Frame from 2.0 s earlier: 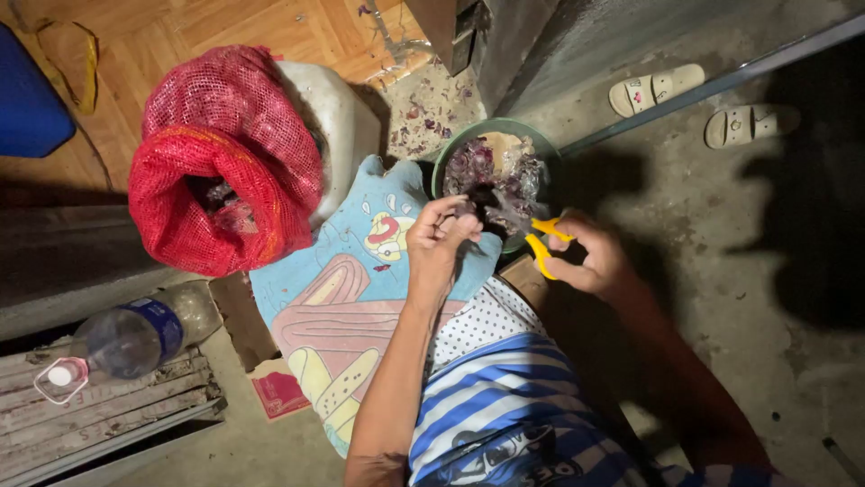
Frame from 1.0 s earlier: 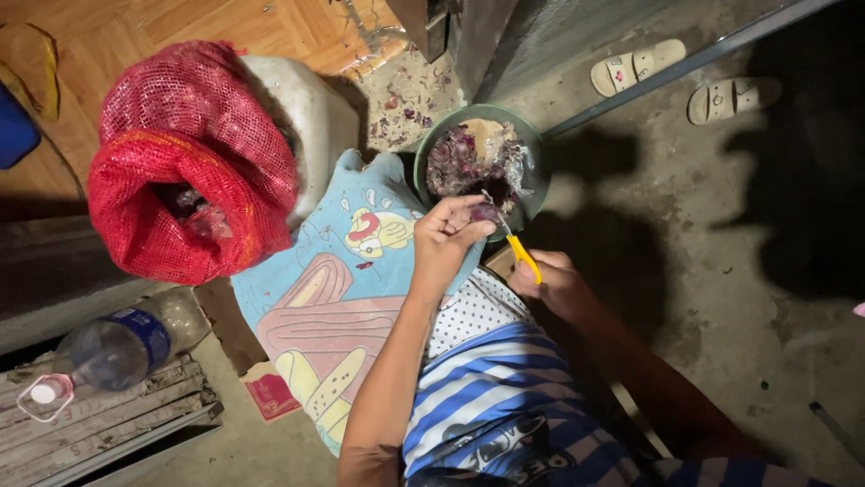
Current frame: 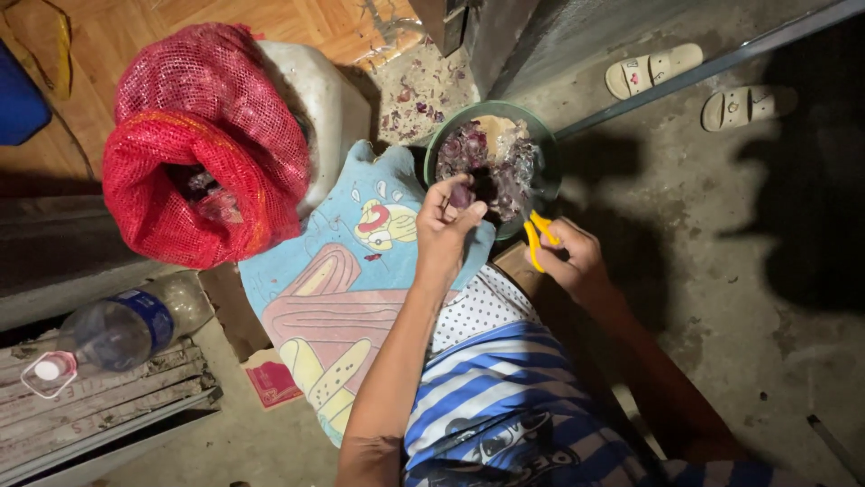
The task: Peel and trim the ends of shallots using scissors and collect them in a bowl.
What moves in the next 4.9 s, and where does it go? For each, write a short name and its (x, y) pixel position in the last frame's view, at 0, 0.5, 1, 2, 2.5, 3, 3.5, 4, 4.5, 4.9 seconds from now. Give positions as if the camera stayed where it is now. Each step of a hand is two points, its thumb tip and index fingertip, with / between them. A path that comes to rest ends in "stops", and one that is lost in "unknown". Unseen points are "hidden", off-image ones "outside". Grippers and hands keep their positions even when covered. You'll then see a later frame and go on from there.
yellow-handled scissors: (530, 219) (555, 239) (526, 230) (514, 230) (521, 232) (523, 231) (550, 212) (535, 214) (531, 225) (552, 216)
purple shallot: (461, 196) (470, 199) (471, 206) (472, 205) (477, 202) (477, 199) (481, 199) (482, 202) (485, 193) (488, 204)
left hand: (481, 206)/(467, 180) (457, 199)/(464, 180) (481, 218)/(468, 193) (461, 201)/(464, 187) (470, 204)/(458, 178) (474, 205)/(459, 177) (483, 209)/(480, 183) (470, 196)/(471, 191) (480, 204)/(478, 185) (495, 217)/(458, 160)
right hand: (533, 255)/(551, 250) (551, 240)/(568, 220) (541, 264)/(559, 239) (528, 264)/(544, 251) (535, 260)/(536, 261) (536, 259)/(539, 264) (548, 245)/(551, 253) (544, 248)/(558, 217) (552, 258)/(568, 250) (560, 249)/(566, 255)

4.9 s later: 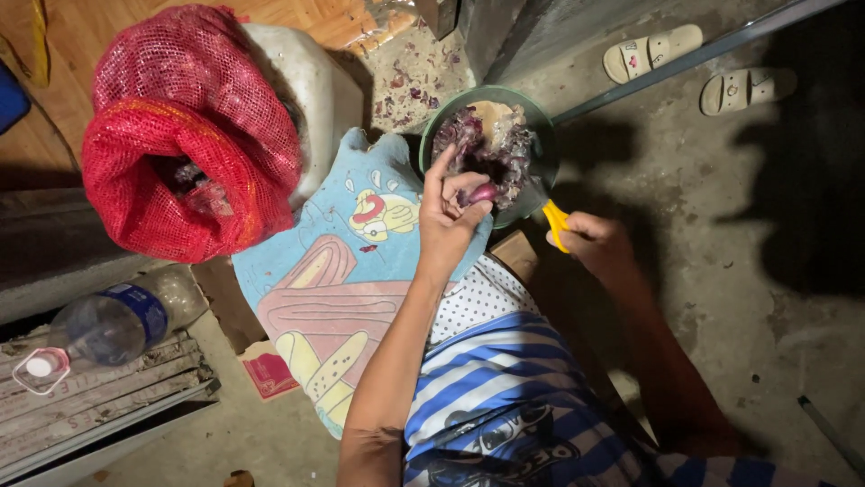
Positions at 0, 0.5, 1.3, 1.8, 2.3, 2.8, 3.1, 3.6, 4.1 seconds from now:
yellow-handled scissors: (546, 204) (562, 206) (526, 177) (506, 177) (531, 192) (531, 199) (525, 197) stops
left hand: (489, 206)/(451, 149) (488, 190)/(491, 189) (353, 243)/(340, 239) (230, 271)/(203, 264) (187, 233)/(161, 210) (205, 203)/(180, 193) (195, 194)/(173, 192) (207, 196)/(179, 187) (181, 210)/(173, 213)
right hand: (554, 238)/(560, 244) (575, 227)/(576, 229) (527, 210)/(555, 201) (509, 201)/(531, 189) (543, 209)/(552, 193) (544, 210)/(551, 202) (535, 212)/(549, 207) (532, 216)/(547, 207) (528, 215)/(546, 207)

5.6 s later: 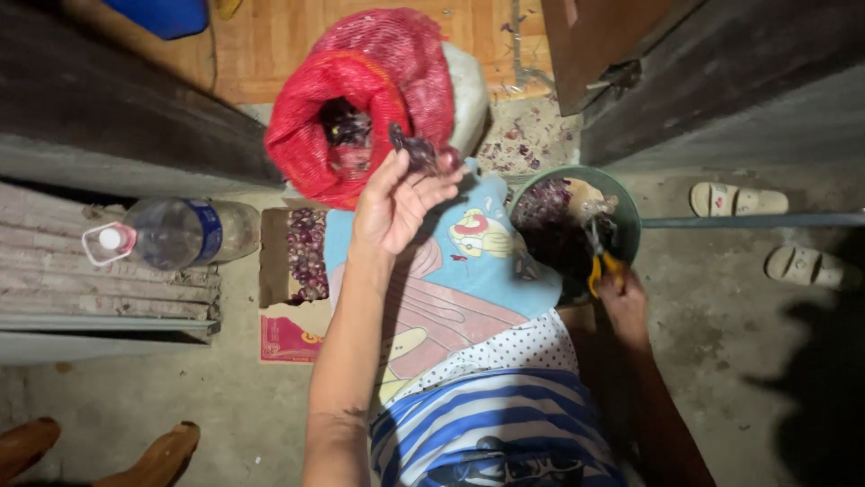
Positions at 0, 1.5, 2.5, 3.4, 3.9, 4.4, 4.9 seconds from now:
yellow-handled scissors: (600, 254) (634, 249) (616, 284) (607, 283) (582, 277) (591, 261) (582, 278)
purple shallot: (430, 157) (617, 253) (586, 243) (586, 242) (553, 235) (467, 223) hidden
left hand: (397, 152)/(427, 152) (610, 274)/(614, 243) (584, 260)/(589, 227) (586, 263)/(574, 205) (557, 253)/(535, 198) (476, 233)/(447, 200) (293, 250)/(276, 242)
right hand: (598, 281)/(607, 277) (620, 262)/(652, 240) (608, 325)/(630, 293) (605, 305)/(595, 303) (576, 303)/(592, 291) (592, 287)/(605, 281) (593, 300)/(604, 293)

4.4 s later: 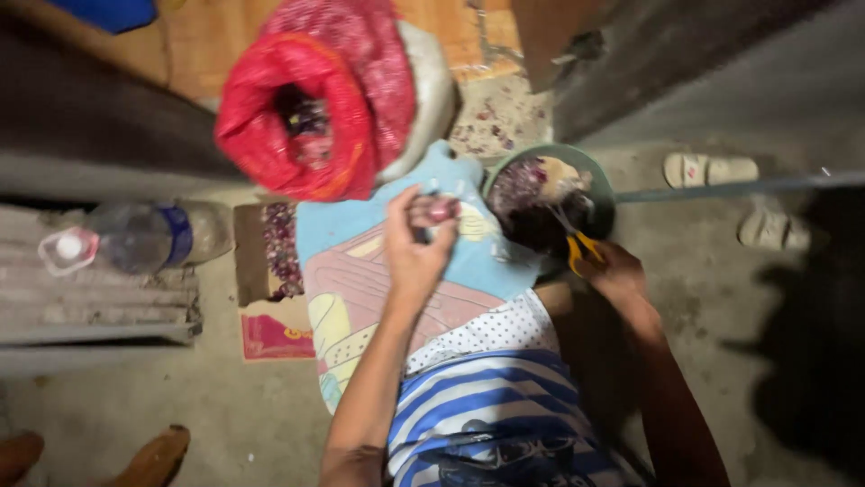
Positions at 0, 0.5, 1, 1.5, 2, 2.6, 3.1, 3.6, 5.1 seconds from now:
yellow-handled scissors: (573, 235) (567, 252) (568, 244) (567, 240) (563, 214) (539, 222) (543, 233) (553, 253) (562, 250)
purple shallot: hidden hidden hidden hidden (280, 96) (454, 162) (517, 197) (541, 211) (543, 216)
left hand: (451, 220)/(419, 188) (268, 252)/(249, 245) (262, 109)/(251, 70) (293, 93)/(296, 71) (251, 92)/(263, 89) (463, 178)/(450, 153) (516, 208)/(512, 182) (540, 221)/(544, 195) (535, 220)/(538, 202)
right hand: (576, 262)/(588, 255) (580, 274)/(590, 265) (571, 262)/(587, 257) (571, 257)/(583, 255) (566, 237)/(578, 240) (547, 258)/(558, 232) (544, 272)/(553, 247) (549, 284)/(542, 292) (548, 287)/(561, 267)

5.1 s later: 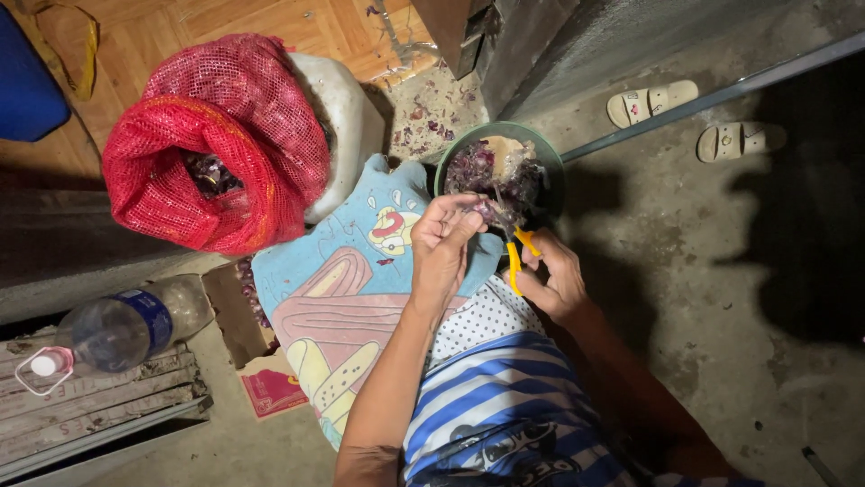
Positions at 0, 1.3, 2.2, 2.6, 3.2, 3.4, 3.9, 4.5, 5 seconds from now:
yellow-handled scissors: (515, 235) (545, 205) (548, 240) (541, 217) (410, 163) (231, 207) (246, 67) (267, 112) (283, 52)
red mesh sack of shallots: (216, 146) (216, 146) (216, 146) (216, 146) (204, 171) (215, 175) (222, 158) (243, 164) (251, 163)
purple shallot: (484, 210) (470, 205) (418, 211) hidden hidden hidden hidden hidden hidden
left hand: (477, 216)/(475, 198) (458, 207)/(472, 191) (429, 214)/(423, 196) (469, 226)/(433, 171) (197, 224)/(177, 211) (215, 207)/(162, 189) (191, 221)/(112, 190) (261, 226)/(236, 194) (239, 207)/(183, 193)
right hand: (511, 276)/(519, 252) (542, 234)/(548, 233) (559, 256)/(564, 248) (545, 233)/(561, 228) (414, 189)/(412, 171) (244, 230)/(223, 197) (259, 102)/(262, 50) (276, 138)/(279, 93) (300, 95)/(306, 52)

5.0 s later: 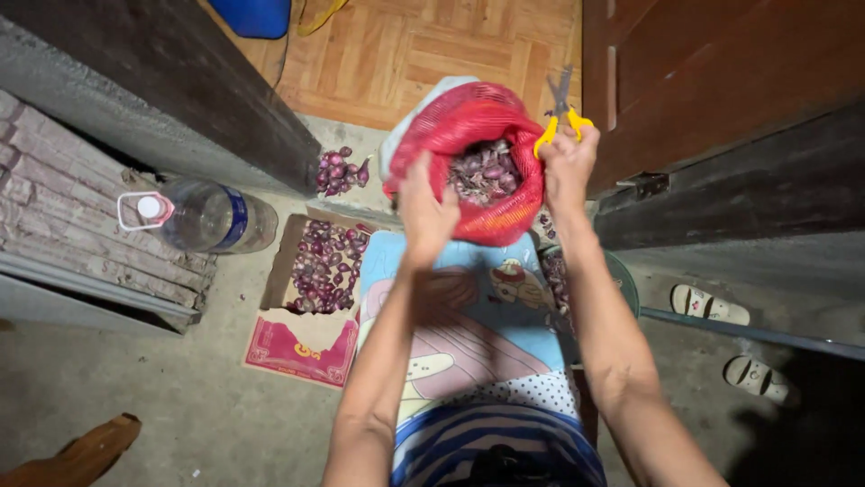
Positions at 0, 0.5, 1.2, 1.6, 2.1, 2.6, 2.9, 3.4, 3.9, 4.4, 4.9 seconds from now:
yellow-handled scissors: (561, 112) (541, 100) (536, 42) (535, 56) (568, 65) (610, 249) (638, 319) (639, 365) (646, 381) (641, 387) (623, 384)
red mesh sack of shallots: (469, 162) (469, 154) (475, 133) (470, 130) (474, 130) (483, 155) stops
purple shallot: hidden hidden hidden hidden hidden (551, 185) (632, 289) (649, 340) (636, 345) (619, 344) (620, 344)
left hand: (449, 189)/(422, 150) (440, 120)/(426, 99) (422, 94)/(416, 90) (459, 130)/(481, 108) (464, 124)/(475, 102) (557, 205)/(558, 170) (631, 305)/(636, 275) (651, 356)/(661, 332) (638, 360)/(652, 337) (634, 358)/(628, 348) (622, 365)/(631, 330)
right hand: (545, 146)/(575, 124) (529, 123)/(567, 93) (535, 76)/(557, 52) (529, 88)/(555, 68) (544, 97)/(570, 83) (606, 279)/(611, 267) (623, 359)/(649, 343) (626, 400)/(627, 380) (638, 406)/(624, 421) (632, 412)/(621, 419) (614, 417)/(619, 420)

